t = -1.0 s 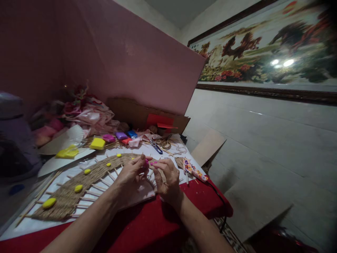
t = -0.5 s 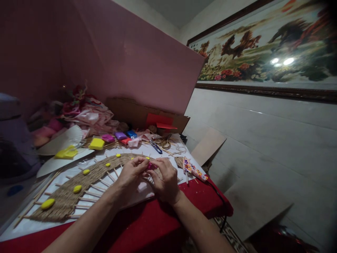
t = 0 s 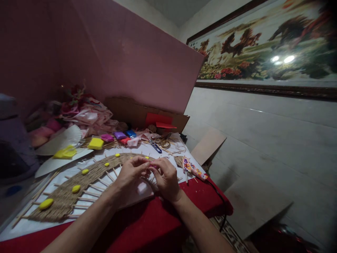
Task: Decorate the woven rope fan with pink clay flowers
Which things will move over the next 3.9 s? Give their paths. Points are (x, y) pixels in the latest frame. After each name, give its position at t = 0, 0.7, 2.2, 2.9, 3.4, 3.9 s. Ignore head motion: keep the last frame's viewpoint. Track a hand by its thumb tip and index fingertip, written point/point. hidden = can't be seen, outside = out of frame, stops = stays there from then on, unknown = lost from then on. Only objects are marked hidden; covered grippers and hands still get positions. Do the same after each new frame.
left hand: (152, 163)/(149, 162) (153, 164)/(151, 164) (153, 162)/(148, 172) (152, 163)/(150, 162) (153, 163)/(150, 169) (154, 164)/(150, 169)

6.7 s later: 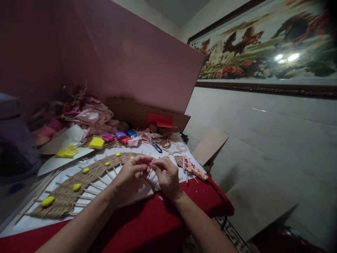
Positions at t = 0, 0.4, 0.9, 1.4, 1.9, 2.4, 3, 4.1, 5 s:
left hand: (149, 167)/(151, 159) (151, 161)/(148, 166) (152, 162)/(150, 167) (148, 156)/(152, 163) (150, 159)/(151, 161) (150, 159)/(152, 160) (149, 161)/(151, 158) (153, 162)/(153, 159) (154, 162)/(152, 163)
right hand: (155, 165)/(153, 165) (157, 163)/(156, 161) (155, 165)/(153, 161) (161, 161)/(158, 162) (162, 161)/(159, 162) (162, 161)/(159, 162) (161, 161)/(158, 162) (164, 160)/(161, 160) (163, 160)/(161, 160)

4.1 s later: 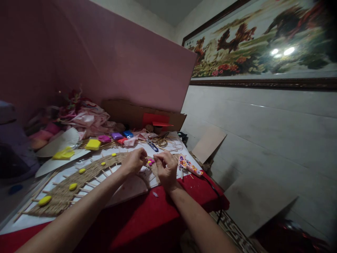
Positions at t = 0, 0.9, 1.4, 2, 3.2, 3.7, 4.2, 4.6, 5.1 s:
left hand: (148, 161)/(148, 158) (149, 161)/(147, 162) (145, 162)/(148, 163) (141, 167)/(148, 165) (143, 168)/(147, 167) (141, 166)/(150, 163) (142, 166)/(147, 166) (143, 166)/(150, 164) (137, 158)/(143, 152)

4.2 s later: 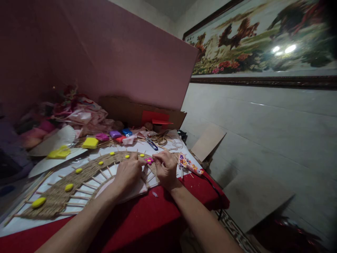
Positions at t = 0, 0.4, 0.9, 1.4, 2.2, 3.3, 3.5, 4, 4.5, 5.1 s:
small pink clay lump: hidden hidden hidden hidden (129, 145) (137, 151) (136, 151) (136, 153) (132, 152) (131, 148)
left hand: (141, 165)/(147, 165) (142, 165)/(149, 163) (136, 157)/(142, 151) unknown
right hand: (155, 158)/(152, 158) (155, 158)/(152, 158) (156, 156)/(153, 157) (161, 136)/(157, 139) (149, 145)/(147, 149) (137, 155)/(136, 154) (137, 155)/(137, 155) (137, 156)/(135, 155) (138, 152)/(139, 154) (152, 140)/(149, 144)

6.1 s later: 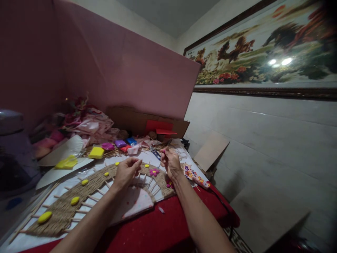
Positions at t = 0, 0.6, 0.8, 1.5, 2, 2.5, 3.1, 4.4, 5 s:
right hand: (164, 147)/(162, 151) (170, 132)/(172, 132) (172, 127)/(171, 129) (155, 157)/(155, 157) (153, 163)/(152, 162) (151, 166)/(150, 165) (151, 166)/(149, 165) (160, 166)/(151, 165) (158, 168)/(150, 167)

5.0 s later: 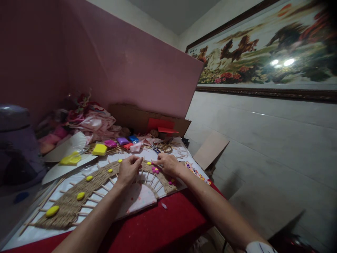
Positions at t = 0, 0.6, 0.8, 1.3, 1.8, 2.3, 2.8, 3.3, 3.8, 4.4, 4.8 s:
small pink clay lump: (141, 159) (141, 158) (141, 157) (141, 159) (141, 159) (144, 161) (146, 163) (140, 155) (148, 162) (140, 161) (143, 159)
left hand: (145, 157)/(143, 162) (145, 157)/(142, 162) (144, 156)/(142, 160) (144, 160)/(143, 160) (144, 157)/(143, 160) (147, 158)/(145, 160) (148, 162)/(145, 162) (142, 156)/(141, 156) (152, 160)/(148, 166) (143, 155)/(142, 159) (145, 159)/(145, 158)
right hand: (160, 166)/(153, 164) (158, 167)/(153, 165) (159, 165)/(153, 161) (153, 163)/(153, 162) (153, 158)/(152, 158) (145, 163)/(145, 161) (147, 165)/(147, 166) (158, 152)/(157, 155) (148, 164)/(149, 164) (153, 158)/(153, 160) (153, 159)/(153, 159)

